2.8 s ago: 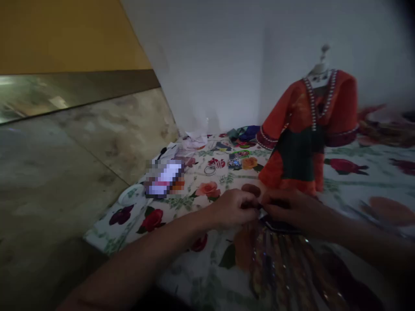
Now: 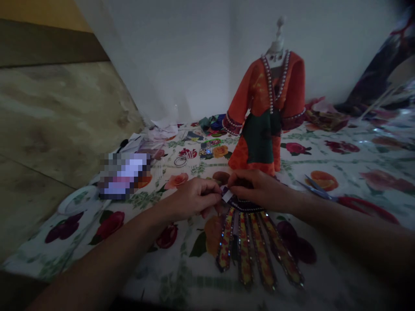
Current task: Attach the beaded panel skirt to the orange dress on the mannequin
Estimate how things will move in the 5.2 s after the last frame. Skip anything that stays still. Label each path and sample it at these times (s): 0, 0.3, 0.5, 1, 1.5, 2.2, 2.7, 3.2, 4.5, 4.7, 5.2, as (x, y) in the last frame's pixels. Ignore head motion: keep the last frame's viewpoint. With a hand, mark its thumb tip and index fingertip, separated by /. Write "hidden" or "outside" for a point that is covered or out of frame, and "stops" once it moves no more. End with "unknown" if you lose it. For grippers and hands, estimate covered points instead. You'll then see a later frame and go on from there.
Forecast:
right hand: (231, 191)/(232, 192) (232, 191)/(234, 190) (230, 201)/(231, 202) stops

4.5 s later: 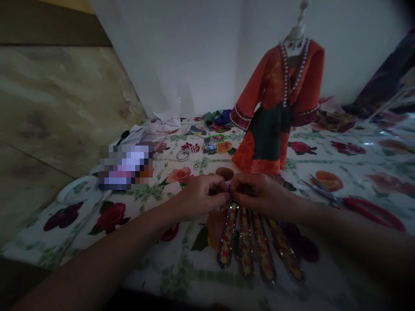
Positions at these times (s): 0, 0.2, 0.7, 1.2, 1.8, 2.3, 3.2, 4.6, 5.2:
beaded panel skirt: (252, 232) (251, 232) (251, 232) (251, 232) (251, 232) (251, 233) (248, 222) hidden (239, 211)
left hand: (229, 197)/(226, 199) (229, 197)/(225, 199) (226, 199)/(225, 199) (227, 199)/(226, 199) (227, 200)/(225, 201) (227, 198)/(225, 200) (223, 188)/(223, 189) unknown
right hand: (236, 197)/(236, 198) (236, 197)/(236, 199) (237, 197)/(235, 199) (237, 197)/(235, 200) (237, 198)/(237, 199) (236, 197)/(237, 197) (240, 185)/(245, 187) (372, 185)/(382, 188) (323, 187)/(318, 189)

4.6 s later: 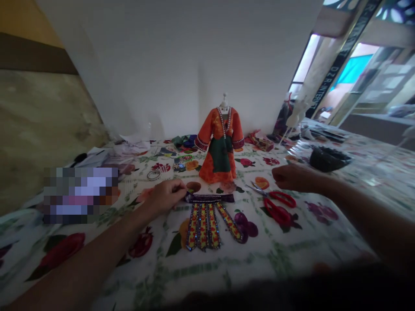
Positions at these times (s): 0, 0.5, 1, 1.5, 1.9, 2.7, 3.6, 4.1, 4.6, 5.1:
beaded panel skirt: hidden (207, 217) (206, 221) (208, 217) (220, 191) stops
orange dress on small mannequin: (220, 145) (220, 145) (220, 145) (220, 145) (220, 145) (222, 135) stops
right hand: (280, 183)/(283, 183) (256, 187)/(254, 190) (230, 201)/(230, 199) (234, 198)/(233, 195) (239, 174)/(232, 170) (228, 112)/(221, 105) (224, 126)/(221, 104) (225, 127)/(220, 105) (223, 128)/(221, 105) (224, 131)/(223, 104)

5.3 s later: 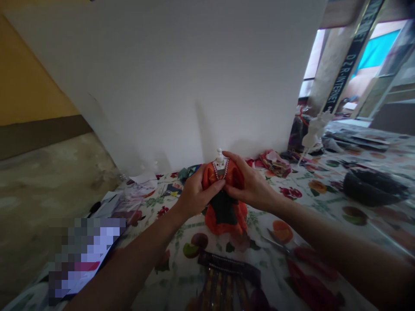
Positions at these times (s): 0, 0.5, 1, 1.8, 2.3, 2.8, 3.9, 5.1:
beaded panel skirt: (227, 282) (227, 282) (227, 282) (227, 282) (227, 282) (223, 298) (228, 304) (221, 275)
left hand: (223, 180)/(220, 172) (218, 187)/(218, 173) (219, 186)/(217, 173) (220, 191)/(217, 174) (195, 218)/(195, 218) (208, 256)/(211, 253) (215, 264)/(215, 264) (217, 238)/(220, 239)

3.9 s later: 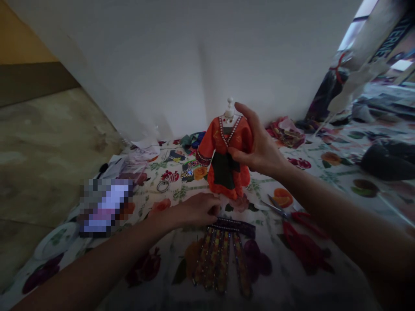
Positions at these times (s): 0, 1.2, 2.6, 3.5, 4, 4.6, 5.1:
beaded panel skirt: (222, 250) (216, 229) (216, 237) (235, 169) (232, 166) (229, 164) (227, 163)
left hand: (212, 219)/(213, 219) (215, 199)/(218, 200) (219, 214)/(220, 213) (224, 147)/(224, 143) (221, 146)/(216, 137) (221, 144)/(213, 138) (224, 143)/(218, 143)

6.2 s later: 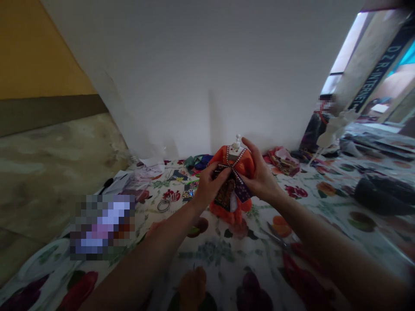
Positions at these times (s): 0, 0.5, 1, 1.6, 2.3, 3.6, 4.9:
left hand: (229, 168)/(230, 170) (227, 168)/(230, 165) (225, 170)/(226, 165) (224, 169)/(225, 166) (224, 169)/(225, 163) (224, 170)/(225, 165) (227, 173)/(229, 168)
right hand: (234, 173)/(242, 139) (233, 172)/(239, 140) (235, 177)/(237, 144) (241, 187)/(241, 176) (234, 191)/(240, 168) (244, 166)/(244, 164) (230, 167)/(230, 157)

